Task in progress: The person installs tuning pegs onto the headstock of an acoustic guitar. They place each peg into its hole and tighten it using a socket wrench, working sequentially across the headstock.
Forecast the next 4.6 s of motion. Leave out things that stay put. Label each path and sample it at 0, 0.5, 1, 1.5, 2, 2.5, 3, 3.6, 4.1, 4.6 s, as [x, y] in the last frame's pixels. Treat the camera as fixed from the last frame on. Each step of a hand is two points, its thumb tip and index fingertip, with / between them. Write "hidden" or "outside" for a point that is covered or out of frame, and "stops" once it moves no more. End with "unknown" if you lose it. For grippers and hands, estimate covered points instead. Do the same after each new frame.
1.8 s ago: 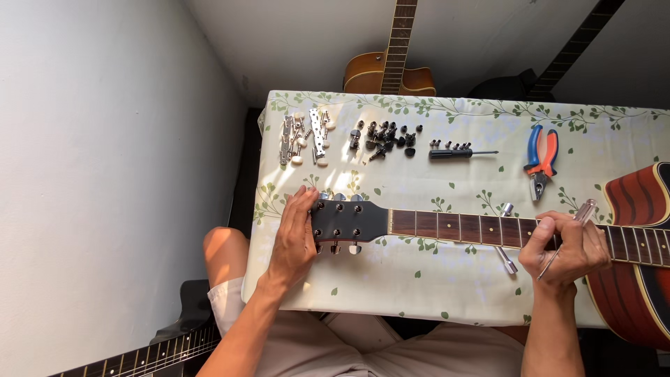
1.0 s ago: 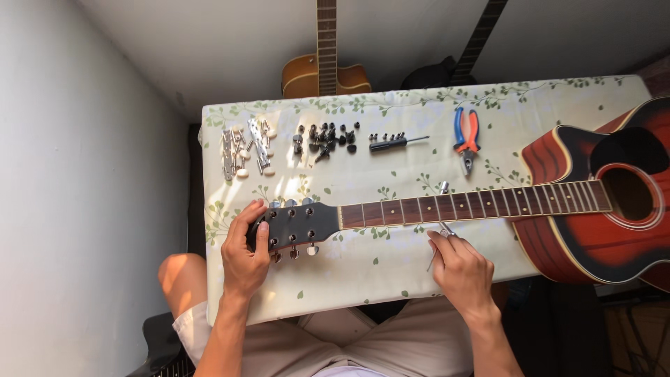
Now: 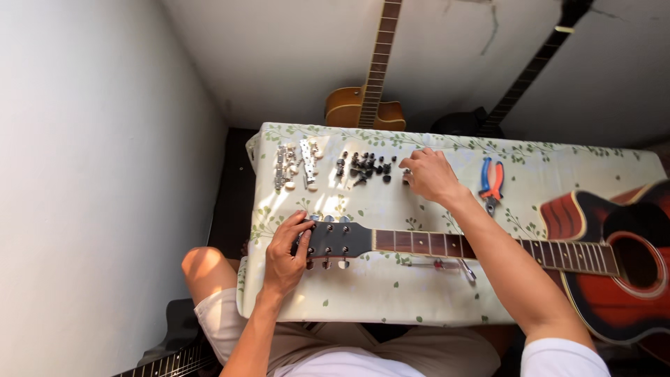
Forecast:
small metal tuner bushing: hidden hidden hidden [341, 229] [328, 247] [308, 225] [309, 226] [310, 226] [310, 228] hidden
small metal tuner bushing: hidden hidden hidden hidden [335, 244] [322, 223] [323, 225] [326, 227] stops
left hand: [308, 232]/[314, 224] [303, 230]/[308, 223] [303, 230]/[309, 223] [328, 248]/[323, 235] [334, 252]/[328, 246] [304, 225]/[307, 221] [305, 226]/[309, 224] [306, 226]/[310, 224] [309, 229]/[312, 224] [313, 230]/[314, 224]
right hand: [406, 176]/[404, 169] [407, 173]/[406, 171] [410, 178]/[405, 180] [349, 235]/[346, 226] [340, 244]/[333, 238] [328, 223]/[324, 224] [330, 227]/[325, 228] [329, 235]/[331, 232] [366, 192]/[362, 192] [432, 179]/[428, 171]

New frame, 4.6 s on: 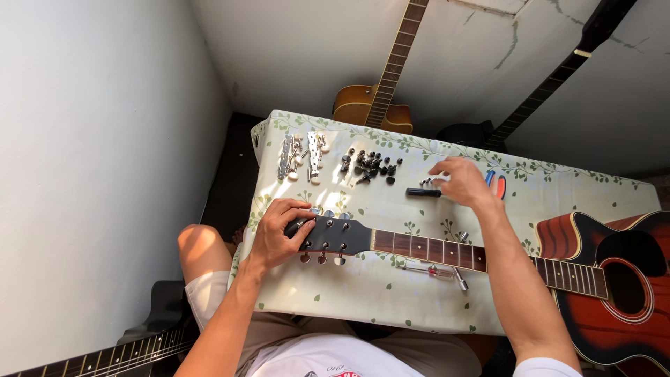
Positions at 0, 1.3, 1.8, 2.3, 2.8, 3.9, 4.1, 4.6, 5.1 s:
small metal tuner bushing: [422, 183] [344, 222] stops
small metal tuner bushing: [428, 181] [357, 219] [369, 231] [341, 243] stops
small metal tuner bushing: [431, 181] [431, 181] [431, 181] [431, 181] [431, 181] [348, 221] [319, 241] [324, 243] [327, 243]
small metal tuner bushing: [435, 180] [435, 180] [435, 180] [435, 180] [435, 180] [435, 180] [435, 180] [435, 180] [388, 202]
left hand: [313, 222]/[314, 216] [340, 228]/[340, 220] [341, 222]/[343, 217] [342, 228]/[345, 223] [334, 219]/[334, 212] [299, 231]/[301, 226] [296, 229]/[298, 224] stops
right hand: [435, 183]/[432, 175] [356, 220]/[360, 217] [367, 237]/[373, 234] [340, 244]/[340, 244] [396, 217]/[393, 211] [346, 228]/[345, 220] [320, 240]/[319, 245] [320, 242]/[319, 239] [442, 183]/[445, 180]

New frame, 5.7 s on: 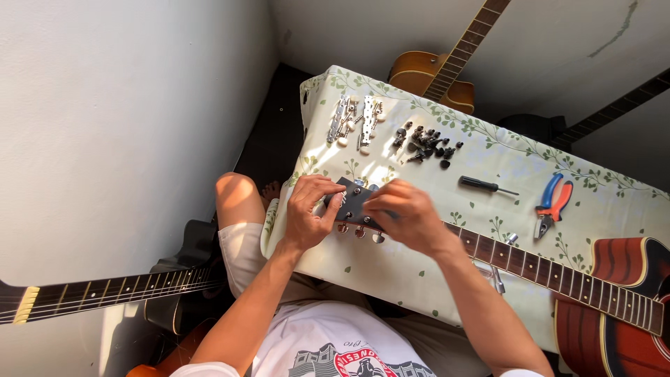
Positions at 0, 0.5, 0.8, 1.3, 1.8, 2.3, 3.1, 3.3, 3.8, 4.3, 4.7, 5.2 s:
Y-shaped metal socket wrench: [494, 270] [494, 270] [494, 270] [494, 270] [513, 281] [476, 266] [386, 183] [382, 185] [379, 185] stops
small metal tuner bushing: [364, 209] [344, 216] [360, 214] [360, 214] [360, 214] hidden hidden hidden hidden hidden hidden hidden
left hand: [339, 194]/[344, 191] [337, 193]/[341, 190] [350, 194]/[355, 190] [374, 188]/[377, 184] [357, 186]/[360, 182] [424, 236]/[432, 228] [382, 194]/[388, 191] [376, 194]/[381, 191] [380, 198]/[378, 195] [381, 201]/[377, 193] [380, 196]/[378, 190] [376, 197]/[377, 192]
right hand: [365, 207]/[364, 209] [347, 216]/[351, 218] [355, 249]/[353, 242] [510, 294]/[519, 290] [512, 294]/[514, 293] [494, 272]/[491, 267] [399, 178]/[400, 178] [394, 180]/[395, 180] [384, 194]/[380, 176] [369, 195]/[380, 188] [372, 193]/[380, 188] [372, 189]/[376, 188]

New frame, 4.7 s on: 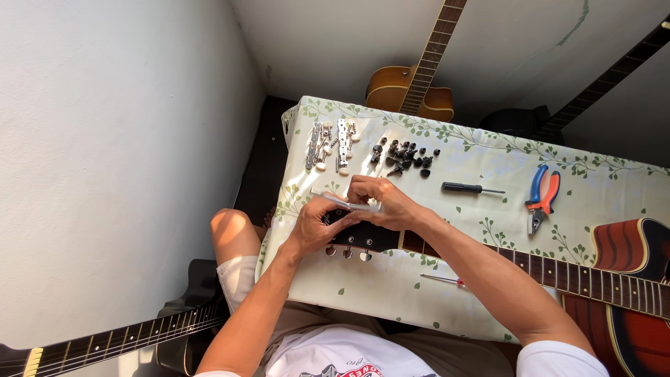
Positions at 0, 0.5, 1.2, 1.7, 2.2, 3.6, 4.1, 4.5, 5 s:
right hand: [346, 216]/[355, 210] [344, 212]/[349, 211] [346, 218]/[353, 211] [346, 215]/[356, 209] [344, 216]/[348, 215] [345, 213]/[351, 210] [348, 211]/[357, 206] [350, 212]/[354, 210] [356, 214]/[368, 209]

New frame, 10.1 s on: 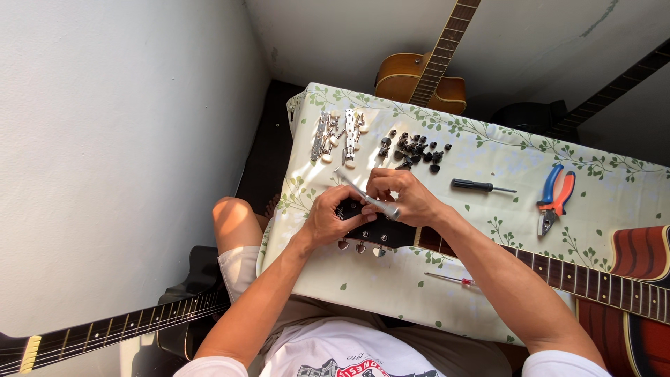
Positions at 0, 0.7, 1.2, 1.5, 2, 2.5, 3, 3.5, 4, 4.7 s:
Y-shaped metal socket wrench: [366, 198] [366, 201] [364, 200] [365, 199] [363, 200] [379, 182] [382, 204] stops
left hand: [374, 215]/[365, 203] [374, 216]/[367, 206] [371, 215]/[365, 208] [373, 213]/[370, 205] [370, 216]/[369, 207] [370, 210]/[374, 201] [371, 214]/[371, 207] [383, 220]/[374, 214] [386, 219]/[380, 213] [386, 219]/[382, 212]
right hand: [362, 208]/[376, 205] [359, 210]/[368, 208] [361, 210]/[367, 209] [360, 210]/[367, 204] [359, 209]/[370, 207] [369, 197]/[375, 194] [374, 219]/[381, 214] [376, 219]/[385, 214] stops

